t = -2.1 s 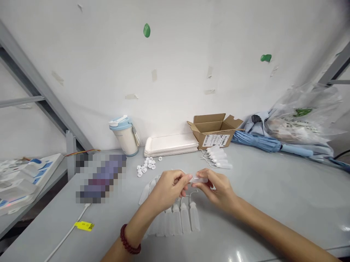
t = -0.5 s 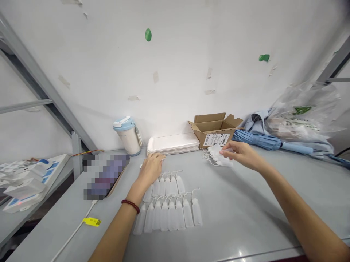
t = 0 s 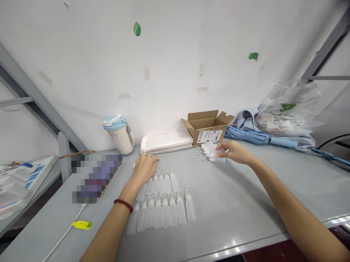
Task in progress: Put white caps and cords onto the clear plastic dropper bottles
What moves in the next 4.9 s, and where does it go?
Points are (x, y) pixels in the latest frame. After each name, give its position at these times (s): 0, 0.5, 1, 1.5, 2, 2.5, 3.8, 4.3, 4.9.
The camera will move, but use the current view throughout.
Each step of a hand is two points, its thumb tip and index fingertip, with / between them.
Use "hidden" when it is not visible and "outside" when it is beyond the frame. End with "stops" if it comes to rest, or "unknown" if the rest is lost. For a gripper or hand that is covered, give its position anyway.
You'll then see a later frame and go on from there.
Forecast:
clear plastic dropper bottle: (190, 208) (190, 208) (190, 208) (193, 201) (189, 178) (190, 176) (194, 172) stops
small white cap: hidden (157, 157) (167, 163) (178, 174) (182, 169) (183, 172) (184, 170) stops
left hand: (156, 161)/(161, 161) (157, 159)/(160, 156) (166, 164)/(168, 163) (178, 175)/(178, 172) (184, 171)/(182, 168) (185, 172)/(180, 164) (187, 173)/(182, 168) (188, 171)/(185, 168) (189, 169)/(188, 174)
right hand: (216, 154)/(218, 152) (217, 157)/(217, 153) (195, 211)/(190, 209) (193, 206)/(191, 208) (195, 188)/(188, 191) (196, 176)/(193, 183) (194, 165)/(196, 170) stops

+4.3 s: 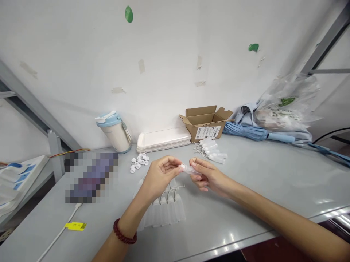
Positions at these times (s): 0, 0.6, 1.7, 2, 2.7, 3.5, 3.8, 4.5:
clear plastic dropper bottle: (191, 170) (192, 169) (190, 171) (192, 168) (192, 168) (193, 168) (194, 170) (211, 140)
small white cap: (183, 167) (184, 168) (183, 170) (183, 168) (185, 170) (186, 170) (187, 172) (203, 139)
left hand: (186, 168)/(183, 165) (187, 165)/(186, 171) (185, 166)/(181, 179) (186, 167)/(184, 176) (187, 168)/(185, 180) (189, 168)/(189, 181) (191, 173)/(189, 185) (141, 164)/(149, 161)
right hand: (191, 162)/(194, 168) (193, 162)/(195, 167) (191, 167)/(192, 169) (192, 168)/(191, 169) (194, 166)/(191, 169) (196, 163)/(194, 170) (195, 161)/(197, 172) (210, 141)/(209, 138)

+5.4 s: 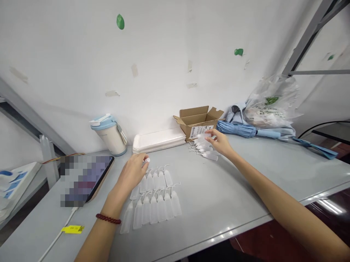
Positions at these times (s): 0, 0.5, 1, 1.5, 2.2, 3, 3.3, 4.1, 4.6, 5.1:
clear plastic dropper bottle: (176, 204) (176, 204) (178, 204) (181, 171) (182, 173) (187, 170) (188, 169) (185, 167) (183, 165) (183, 164)
small white cap: (148, 160) (148, 157) (157, 159) (167, 166) (175, 174) (177, 169) stops
left hand: (147, 162)/(149, 160) (149, 158)/(151, 157) (158, 159)/(159, 163) (169, 167)/(169, 168) (177, 171)/(174, 184) (180, 170)/(180, 171) (180, 169)/(179, 179) (179, 165)/(178, 180) (178, 163)/(178, 175) (178, 166)/(179, 174)
right hand: (206, 137)/(204, 134) (198, 143)/(196, 142) (180, 211)/(175, 212) (184, 179)/(179, 180) (188, 173)/(189, 175) (187, 165)/(190, 166) (188, 164)/(190, 166) (185, 163)/(185, 164) (184, 161)/(183, 168) (186, 158)/(187, 168)

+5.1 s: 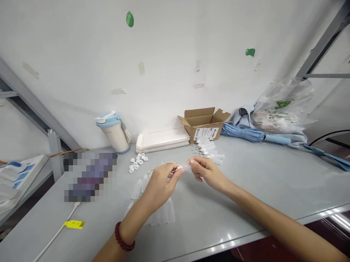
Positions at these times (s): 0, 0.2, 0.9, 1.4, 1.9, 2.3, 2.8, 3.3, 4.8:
clear plastic dropper bottle: (186, 167) (186, 168) (190, 162) (208, 141) (209, 139) hidden hidden hidden hidden
clear plastic dropper bottle: (170, 181) (170, 181) (170, 181) (170, 181) (170, 181) (170, 181) (172, 175) (174, 170) (182, 170)
small white cap: (180, 169) (179, 171) (182, 163) (200, 141) (201, 141) hidden hidden hidden hidden
small white cap: hidden hidden hidden (133, 162) (137, 166) (151, 159) (161, 166) (165, 164) (174, 171)
left hand: (181, 168)/(181, 176) (180, 165)/(180, 184) (169, 168)/(168, 177) (132, 168)/(133, 169) (135, 166)/(137, 162) (155, 160)/(154, 161) (165, 167)/(164, 165) (168, 164)/(169, 161) (176, 167)/(173, 182)
right hand: (189, 160)/(190, 170) (189, 161)/(189, 171) (192, 154)/(195, 164) (208, 143)/(204, 139) (212, 140)/(205, 137) (179, 177)/(171, 175) (173, 183)/(170, 184) (180, 180)/(175, 182) (186, 161)/(185, 167)

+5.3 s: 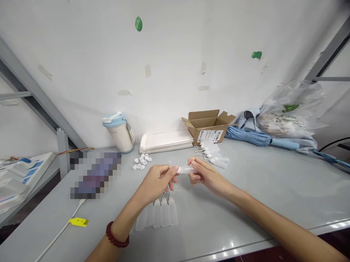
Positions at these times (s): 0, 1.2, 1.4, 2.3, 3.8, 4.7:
clear plastic dropper bottle: (186, 170) (186, 170) (187, 173) (185, 174) (211, 146) (212, 144)
small white cap: (178, 170) (179, 170) (180, 173) (179, 176) (203, 144) (204, 144)
left hand: (180, 167)/(178, 181) (180, 166)/(181, 180) (182, 172)/(180, 182) (182, 171)/(179, 186) (134, 156)/(139, 154) (132, 165)/(138, 164)
right hand: (192, 161)/(191, 167) (188, 171)/(184, 173) (188, 172)/(185, 177) (187, 171)/(185, 179) (209, 146)/(204, 144) (213, 146)/(208, 144)

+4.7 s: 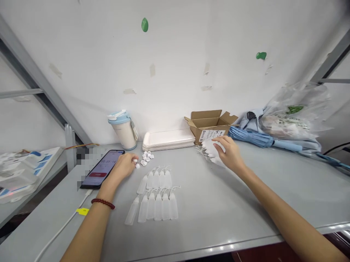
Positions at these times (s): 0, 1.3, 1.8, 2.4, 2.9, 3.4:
clear plastic dropper bottle: (173, 207) (180, 173) (186, 172) (187, 173) (186, 169) (189, 170)
small white cap: (135, 161) (174, 167) (179, 170) stops
left hand: (135, 161)/(140, 160) (176, 167)/(177, 165) (180, 170)/(180, 168) (183, 174)/(183, 174) (181, 167)/(178, 180) (184, 171)/(181, 184)
right hand: (214, 145)/(209, 143) (183, 183)/(182, 186) (189, 165)/(189, 171) (190, 165)/(190, 170) (188, 170)/(184, 168) (190, 169)/(185, 172)

